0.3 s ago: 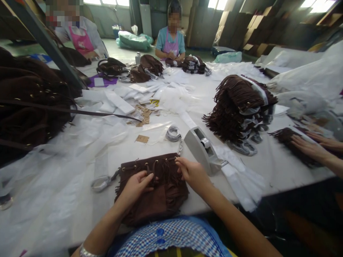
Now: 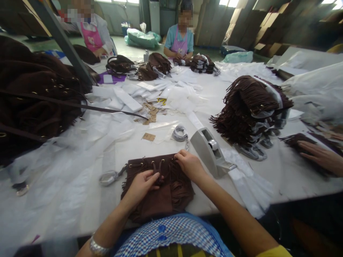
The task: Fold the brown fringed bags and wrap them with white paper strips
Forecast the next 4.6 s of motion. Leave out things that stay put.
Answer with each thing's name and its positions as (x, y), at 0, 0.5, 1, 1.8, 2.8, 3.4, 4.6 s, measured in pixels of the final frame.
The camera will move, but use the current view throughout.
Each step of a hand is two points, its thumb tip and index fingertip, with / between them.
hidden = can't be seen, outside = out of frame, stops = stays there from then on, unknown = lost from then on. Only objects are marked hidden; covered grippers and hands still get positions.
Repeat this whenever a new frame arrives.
brown fringed bag: (158, 186) (160, 182) (160, 181) (152, 193) (146, 178) (147, 202) (149, 209)
white wrapping paper sheet: hidden hidden hidden hidden (174, 98) (170, 195) (154, 196)
left hand: (162, 173)/(163, 174) (165, 174)/(167, 175) (163, 173)/(165, 176) (159, 177)/(161, 180) (154, 174)/(158, 176) (150, 168)/(153, 175) (147, 182)/(147, 191)
right hand: (177, 160)/(175, 160) (184, 155)/(181, 155) (172, 176)/(168, 174) (172, 173)/(165, 171) (183, 99)/(181, 99) (170, 187)/(171, 184) (150, 182)/(152, 178)

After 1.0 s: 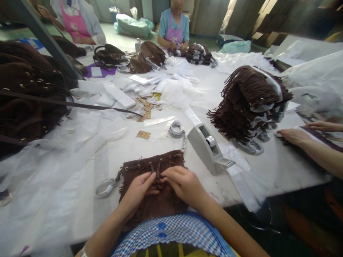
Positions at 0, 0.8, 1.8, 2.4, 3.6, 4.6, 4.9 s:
brown fringed bag: (154, 186) (144, 207) (135, 184) (137, 223) (139, 230) (142, 218) (142, 218)
white wrapping paper sheet: hidden hidden (168, 92) (166, 198) (150, 199) (145, 196) (141, 195)
left hand: (159, 174)/(161, 177) (155, 179)/(157, 181) (149, 177)/(154, 176) (144, 170)/(147, 177) (142, 185)/(142, 194) (145, 185)/(144, 180) (143, 183)/(142, 178)
right hand: (169, 177)/(164, 174) (167, 175)/(161, 173) (179, 94)/(176, 93) (166, 189)/(168, 185) (145, 186)/(147, 180) (154, 185)/(149, 183) (145, 184)/(147, 185)

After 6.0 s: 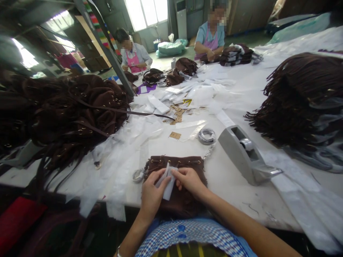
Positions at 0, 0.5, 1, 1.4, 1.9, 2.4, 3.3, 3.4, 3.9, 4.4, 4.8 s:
white wrapping paper sheet: (167, 181) (172, 172) (168, 180) (167, 181) (168, 181) (168, 182) (168, 180) (168, 180) stops
left hand: (169, 176)/(167, 170) (172, 180)/(175, 173) (170, 176)/(171, 173) (173, 178)/(170, 179) stops
right hand: (171, 170)/(175, 181) (175, 165)/(173, 177) (174, 170)/(173, 180) (190, 173)/(185, 171) (273, 154)/(263, 160) (288, 179)/(282, 182) (221, 179)/(216, 182) (197, 175)/(194, 179) (169, 168)/(174, 182) (171, 170)/(174, 181) (172, 178)/(172, 184)

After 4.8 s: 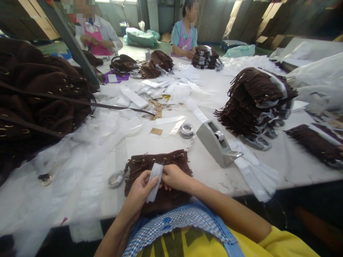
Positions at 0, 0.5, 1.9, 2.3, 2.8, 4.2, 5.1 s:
brown fringed bag: (158, 182) (158, 182) (158, 182) (158, 182) (158, 182) (161, 182) (167, 176)
white wrapping paper sheet: (155, 181) (163, 181) (153, 181) (146, 181) (151, 180) (164, 169) (164, 169)
left hand: (160, 176)/(158, 177) (162, 176)/(158, 175) (161, 182)/(159, 173) (160, 184)/(158, 173) (161, 182)/(159, 170) (166, 159)/(165, 160) (166, 156)/(164, 158)
right hand: (159, 175)/(159, 182) (230, 147)/(228, 143) (160, 178)/(164, 186) (155, 180)/(166, 185) (162, 179)/(158, 185) (189, 127)/(188, 124) (160, 151)/(166, 159)

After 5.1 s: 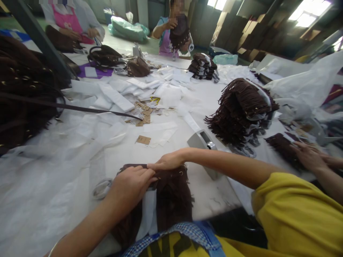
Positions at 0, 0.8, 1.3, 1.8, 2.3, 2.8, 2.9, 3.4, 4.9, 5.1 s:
brown fringed bag: (155, 201) (152, 201) (151, 201) (150, 187) (152, 191) stops
left hand: (155, 177)/(151, 178) (153, 163)/(154, 160) (150, 233)/(161, 221) (162, 216)/(167, 201) (155, 218)/(163, 206) (155, 221)/(162, 207) (155, 221)/(161, 207) (153, 220)/(160, 208) (109, 242)/(116, 235) (132, 225)/(140, 216)
right hand: (147, 170)/(155, 176) (157, 179)/(157, 171) (180, 225)/(174, 223) (165, 184)/(160, 174) (169, 168)/(164, 160) (178, 182)/(173, 175) (170, 202)/(162, 190) (181, 183)/(176, 175) (162, 211)/(152, 205) (162, 211)/(151, 205)

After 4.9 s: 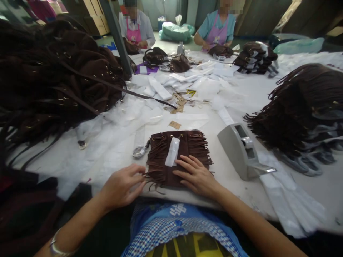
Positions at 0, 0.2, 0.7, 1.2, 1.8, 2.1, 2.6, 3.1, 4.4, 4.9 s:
left hand: (144, 180)/(148, 179) (160, 176)/(165, 173) (157, 155)/(165, 152) (150, 146)/(155, 147) (160, 161)/(164, 157) (160, 186)/(165, 186) (160, 188)/(174, 183) (183, 186)/(192, 175) unknown
right hand: (183, 180)/(175, 172) (182, 180)/(174, 172) (183, 180)/(175, 173) (183, 179)/(175, 173) (182, 178)/(175, 172) (182, 178)/(175, 172) (180, 181)/(174, 173) (188, 186)/(184, 181) (166, 92)/(168, 90) (160, 93)/(162, 91)

